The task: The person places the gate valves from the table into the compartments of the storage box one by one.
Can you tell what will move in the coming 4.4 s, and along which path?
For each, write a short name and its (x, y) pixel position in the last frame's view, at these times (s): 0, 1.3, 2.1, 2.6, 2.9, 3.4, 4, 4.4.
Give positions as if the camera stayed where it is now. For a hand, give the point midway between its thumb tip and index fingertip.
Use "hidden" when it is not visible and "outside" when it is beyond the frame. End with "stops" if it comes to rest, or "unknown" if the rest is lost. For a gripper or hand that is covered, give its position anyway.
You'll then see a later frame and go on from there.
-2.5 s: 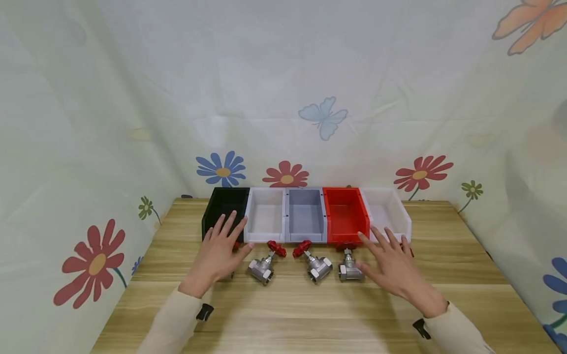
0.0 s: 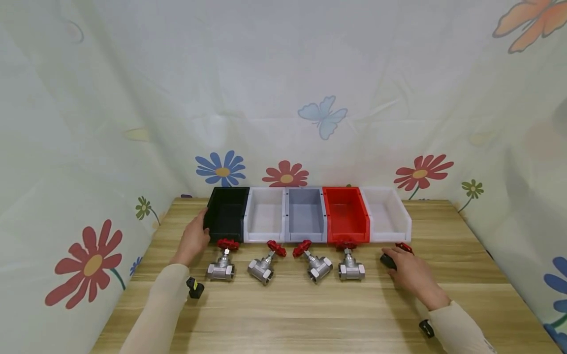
black gate valve with red handwheel: (392, 260) (397, 244) (391, 221) (387, 215) (385, 215) (383, 217) (379, 217) (379, 219)
right hand: (377, 258) (386, 244) (381, 224) (378, 218) (375, 218) (373, 219) stops

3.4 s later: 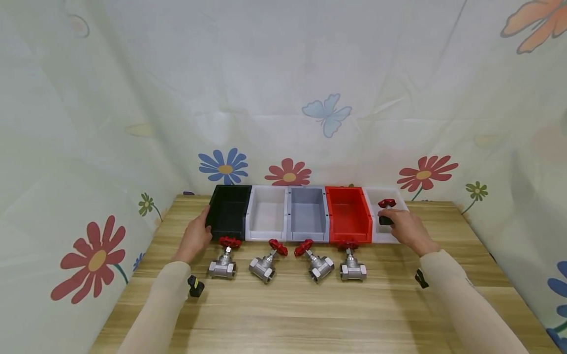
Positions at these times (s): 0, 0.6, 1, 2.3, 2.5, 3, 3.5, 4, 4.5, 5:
right hand: (376, 220) (371, 220) (372, 219) (373, 216) (374, 214) (373, 213) (364, 218) (352, 233) (343, 245) (338, 260)

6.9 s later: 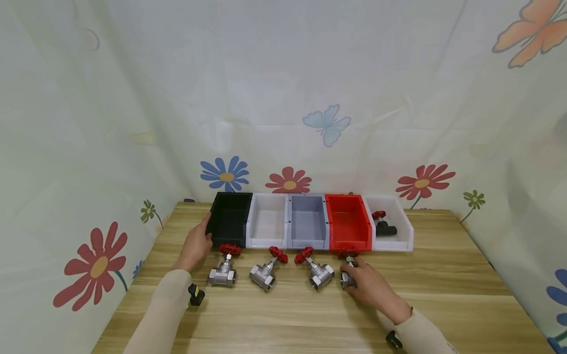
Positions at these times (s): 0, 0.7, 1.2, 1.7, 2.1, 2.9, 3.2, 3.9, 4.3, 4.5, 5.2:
silver gate valve with red handwheel: (352, 274) (353, 276) (354, 275) (357, 266) (359, 250) (355, 229) (353, 225) (348, 222) (347, 224) (345, 226) (343, 228)
right hand: (337, 277) (339, 280) (341, 277) (345, 270) (347, 256) (342, 235) (340, 230) (336, 225) stops

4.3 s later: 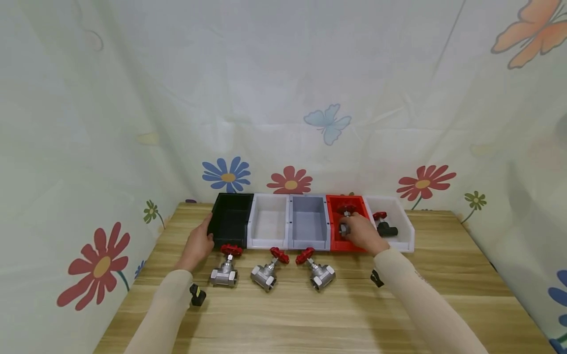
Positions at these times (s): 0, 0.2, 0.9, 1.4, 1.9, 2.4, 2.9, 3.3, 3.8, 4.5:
right hand: (335, 228) (335, 228) (334, 228) (334, 227) (333, 227) (336, 227) (332, 226) (327, 229) (322, 245) (314, 261)

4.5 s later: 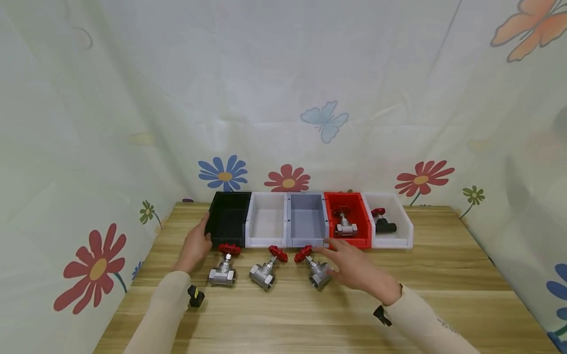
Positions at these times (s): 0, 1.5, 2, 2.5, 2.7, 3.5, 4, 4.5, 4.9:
right hand: (313, 260) (309, 279) (308, 277) (308, 279) (308, 279) (307, 279) (308, 279) (308, 277) (309, 271)

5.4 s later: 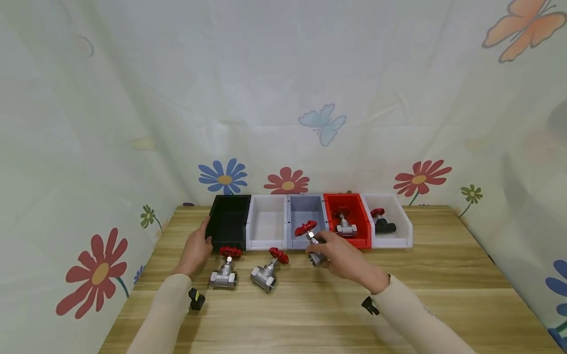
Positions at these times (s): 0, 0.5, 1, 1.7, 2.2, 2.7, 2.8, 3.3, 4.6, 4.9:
silver gate valve with red handwheel: (315, 247) (313, 230) (310, 220) (307, 214) (306, 215) (306, 218) (305, 219) (305, 222) stops
right hand: (308, 258) (304, 241) (299, 230) (294, 221) (293, 219) (293, 218) (293, 219) (292, 223) (293, 224) (294, 218)

